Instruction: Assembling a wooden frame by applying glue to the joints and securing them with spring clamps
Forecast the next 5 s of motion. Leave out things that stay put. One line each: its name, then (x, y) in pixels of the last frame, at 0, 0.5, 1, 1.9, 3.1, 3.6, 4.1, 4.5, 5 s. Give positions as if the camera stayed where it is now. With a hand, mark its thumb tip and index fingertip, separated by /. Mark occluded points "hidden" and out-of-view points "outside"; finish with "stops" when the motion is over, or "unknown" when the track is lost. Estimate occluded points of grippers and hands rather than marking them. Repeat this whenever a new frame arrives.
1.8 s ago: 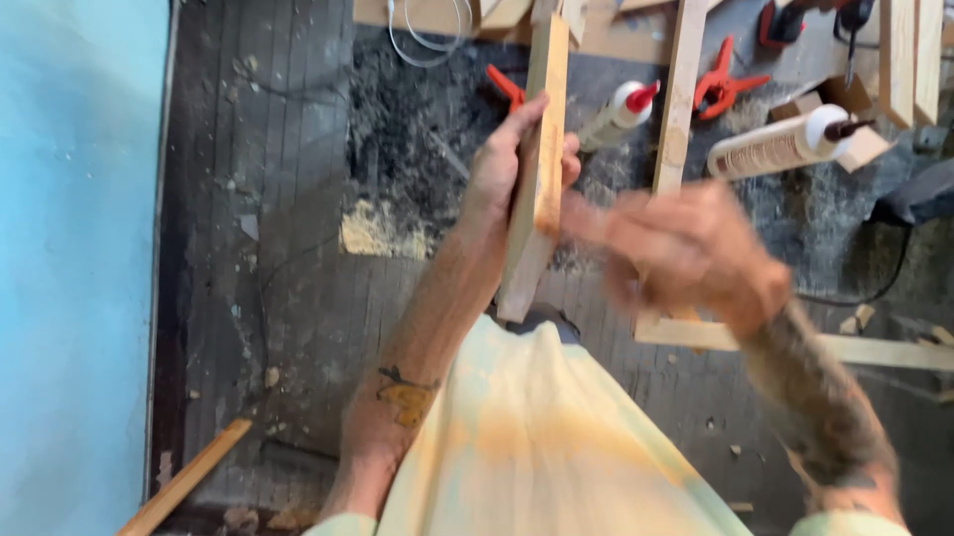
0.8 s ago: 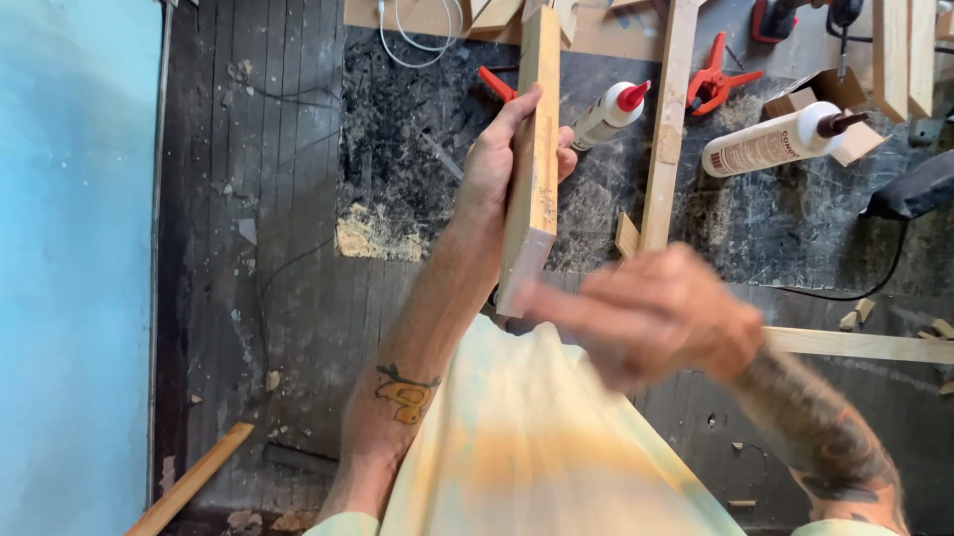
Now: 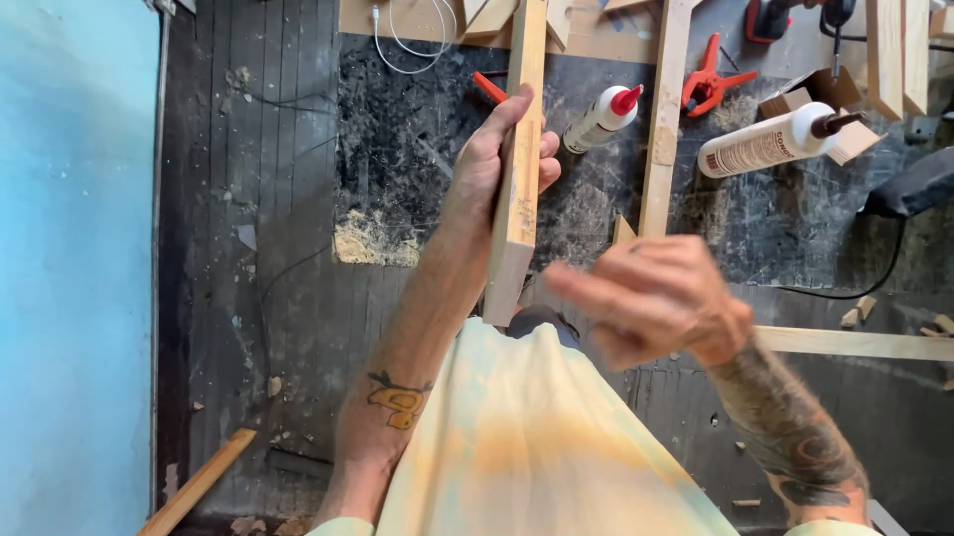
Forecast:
short mitered wooden brace: (522, 149) (462, 140) (435, 95) (458, 280) (500, 255) (498, 257) (505, 266) stops
left hand: (526, 90)/(536, 109) (458, 90)/(479, 72) (477, 153)/(471, 114) (469, 266)/(457, 250) (506, 282)/(488, 259) (495, 283)/(487, 264) (510, 292)/(498, 271) (510, 303)/(504, 278) (509, 303)/(498, 280)
right hand: (606, 296)/(559, 272) (629, 289)/(620, 214) (692, 296)/(659, 219) (696, 307)/(639, 267) (618, 319)/(578, 252) (626, 320)/(570, 279) (656, 297)/(602, 228) (677, 247)/(664, 207) (699, 295)/(647, 233)

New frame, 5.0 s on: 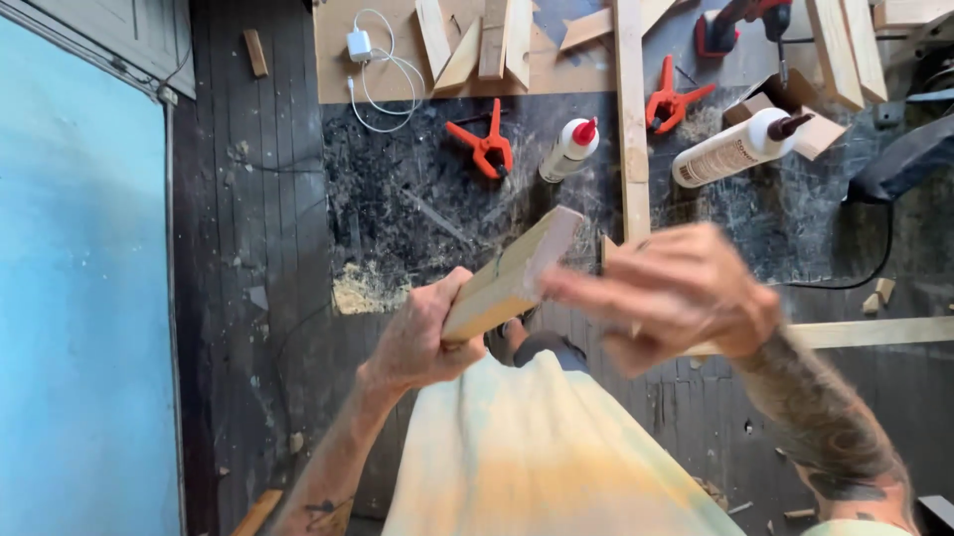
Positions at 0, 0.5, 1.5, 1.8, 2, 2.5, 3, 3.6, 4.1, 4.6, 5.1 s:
short mitered wooden brace: (483, 302) (480, 295) (480, 294) (472, 274) (464, 251) (468, 233) (422, 219) (370, 290) (447, 281) (449, 282) (516, 293)
left hand: (486, 334)/(477, 312) (484, 319)/(471, 311) (480, 326)/(472, 309) (489, 298)/(475, 253) (495, 259)/(451, 209) (501, 253)/(446, 197) (449, 248)/(400, 207) (398, 304)/(355, 271) (459, 303)/(442, 254) (462, 300)/(458, 249) (529, 318)/(546, 272)
right hand: (656, 307)/(598, 255) (640, 245)/(595, 209) (617, 262)/(581, 204) (633, 262)/(625, 163) (603, 245)/(628, 149) (529, 259)/(571, 168) (631, 273)/(572, 232) (561, 316)/(546, 301) (577, 314)/(553, 301) (546, 315)/(547, 309) (675, 339)/(635, 368)

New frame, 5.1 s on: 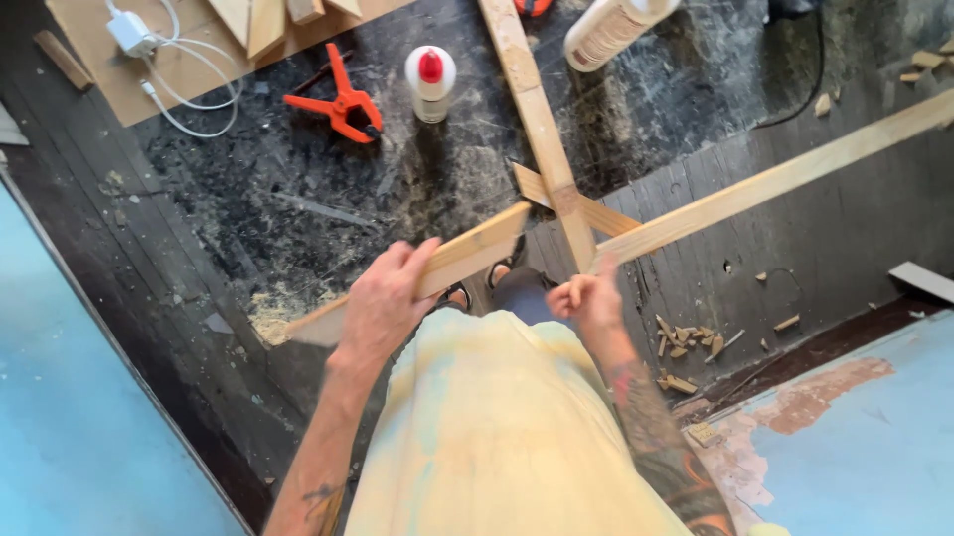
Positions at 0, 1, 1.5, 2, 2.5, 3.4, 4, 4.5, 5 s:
short mitered wooden brace: (414, 280) (648, 143) (627, 156) (631, 152) (635, 158) (626, 165) (628, 165) (629, 165) (621, 172)
left hand: (441, 298)/(438, 246) (570, 174)/(557, 165) (572, 129)/(576, 118) (572, 125)/(570, 119) (570, 128)/(567, 127) (563, 138)/(557, 134) (565, 136)/(558, 137) (568, 134)/(563, 136) (542, 152)/(542, 141)
right hand: (604, 256)/(573, 298) (689, 166)/(669, 140) (682, 168)/(663, 146) (709, 168)/(686, 161) (708, 177)/(692, 175) (705, 182)/(691, 181) (707, 180)/(692, 181) (703, 183)/(688, 182) (707, 200)/(685, 184)

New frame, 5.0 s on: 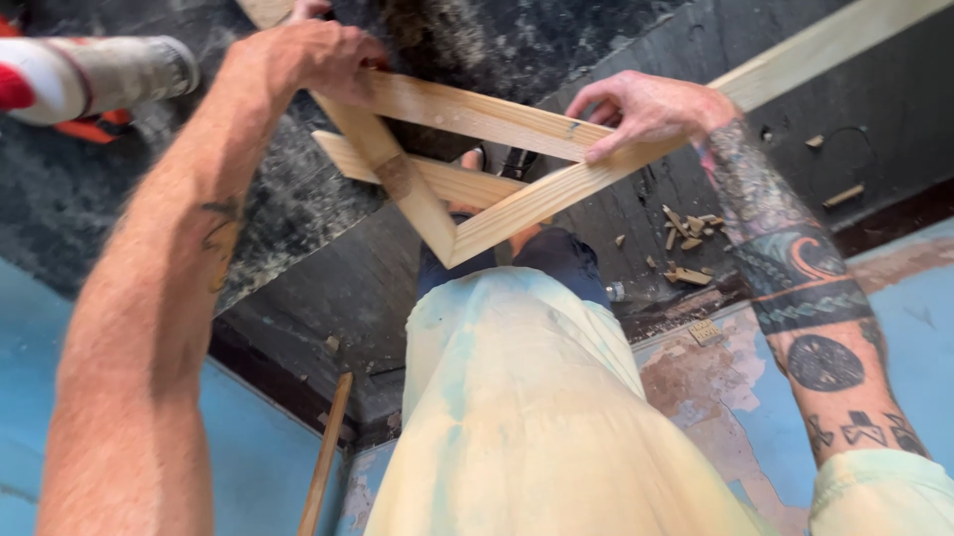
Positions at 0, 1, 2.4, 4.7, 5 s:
short mitered wooden brace: (480, 116) (458, 110) (458, 108) (533, 105) (535, 110)
left hand: (370, 96)/(382, 69) (577, 165)/(552, 117) (584, 163)/(564, 121) (621, 155)/(604, 128) (613, 135)/(604, 141)
right hand: (588, 162)/(570, 128) (587, 155)/(570, 135) (592, 149)/(603, 143) unknown

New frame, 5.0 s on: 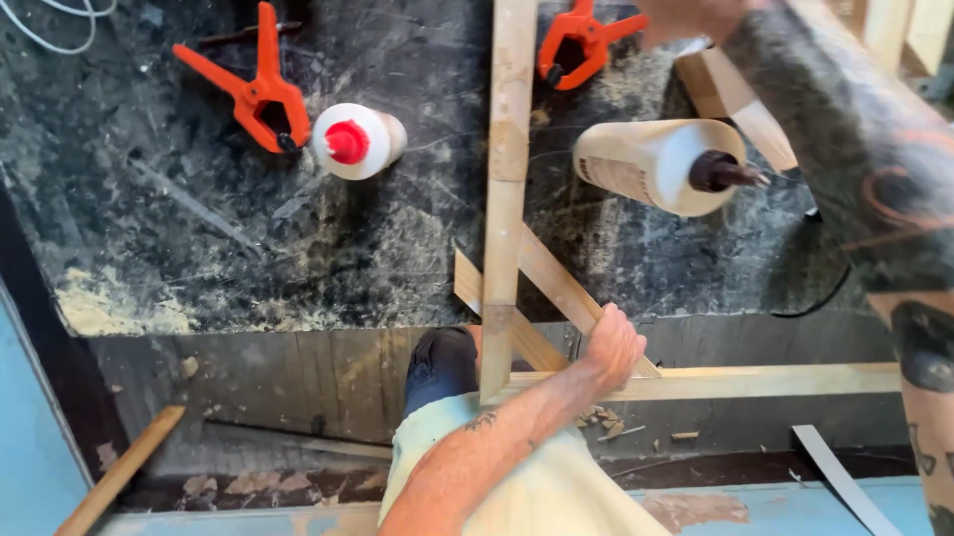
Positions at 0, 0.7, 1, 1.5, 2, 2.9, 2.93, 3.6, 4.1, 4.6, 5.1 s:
short mitered wooden brace: (578, 302) (551, 283) (545, 283) (542, 281) (541, 278) (545, 276) (544, 276) (542, 276) (541, 274) (539, 276) (550, 282)
orange spring clamp: (614, 123) (712, 356) (753, 452) (547, 491) (602, 445) (615, 387) (615, 387) (611, 382) (608, 380) (620, 390) (621, 398)
left hand: (630, 355)/(619, 354) (612, 357)/(608, 341) (609, 362)/(604, 330) (608, 359)/(603, 328) (605, 358)/(602, 327) (604, 367)/(604, 325) (604, 367)/(603, 325) (603, 368)/(605, 324) (602, 368)/(603, 325) (619, 354)/(597, 324) (642, 355)/(638, 353)

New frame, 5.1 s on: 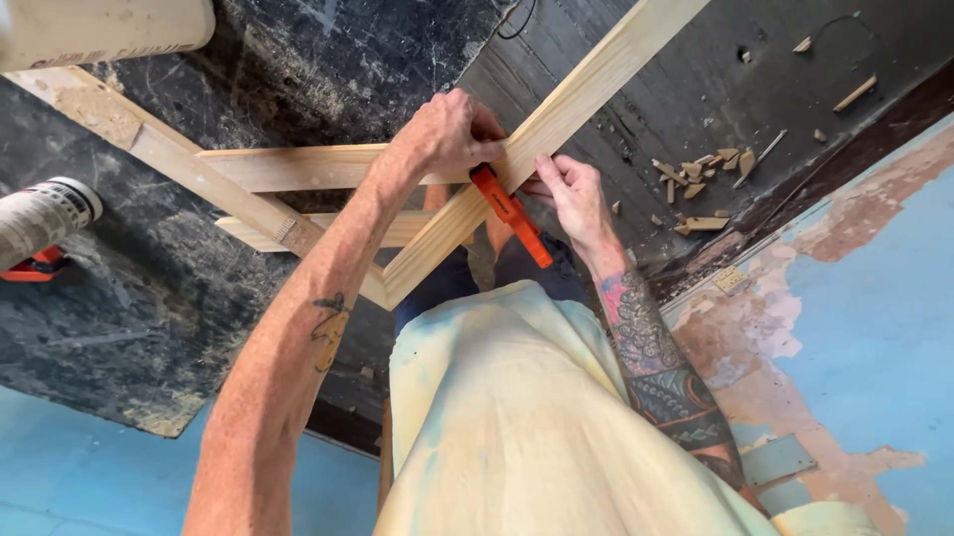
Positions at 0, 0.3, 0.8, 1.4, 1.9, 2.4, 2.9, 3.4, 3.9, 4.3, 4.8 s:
short mitered wooden brace: (346, 167) (344, 167) (342, 172) (342, 172) (342, 172) (342, 172) (342, 172) (342, 172) (344, 170) (274, 174) (265, 169)
orange spring clamp: (34, 266) (34, 266) (34, 266) (34, 266) (34, 266) (19, 238) (195, 299) (195, 254) (159, 228) (170, 215) (181, 202)
left hand: (495, 147)/(501, 146) (500, 149)/(507, 138) (474, 158)/(473, 134) outside/(305, 451) (37, 408)/(20, 370) outside (176, 352)/(181, 307) (185, 299)/(188, 257) (163, 257)/(173, 245) (156, 242)/(182, 203) (155, 228)/(187, 194)
right hand: (537, 161)/(545, 189) (536, 154)/(529, 177) (567, 161)/(553, 145) outside/(194, 340) outside/(159, 518) (259, 404)/(275, 364) (242, 299)/(269, 260) (242, 238)/(263, 220) (284, 186)/(323, 197) (237, 198)/(261, 165) (209, 186)/(217, 178)

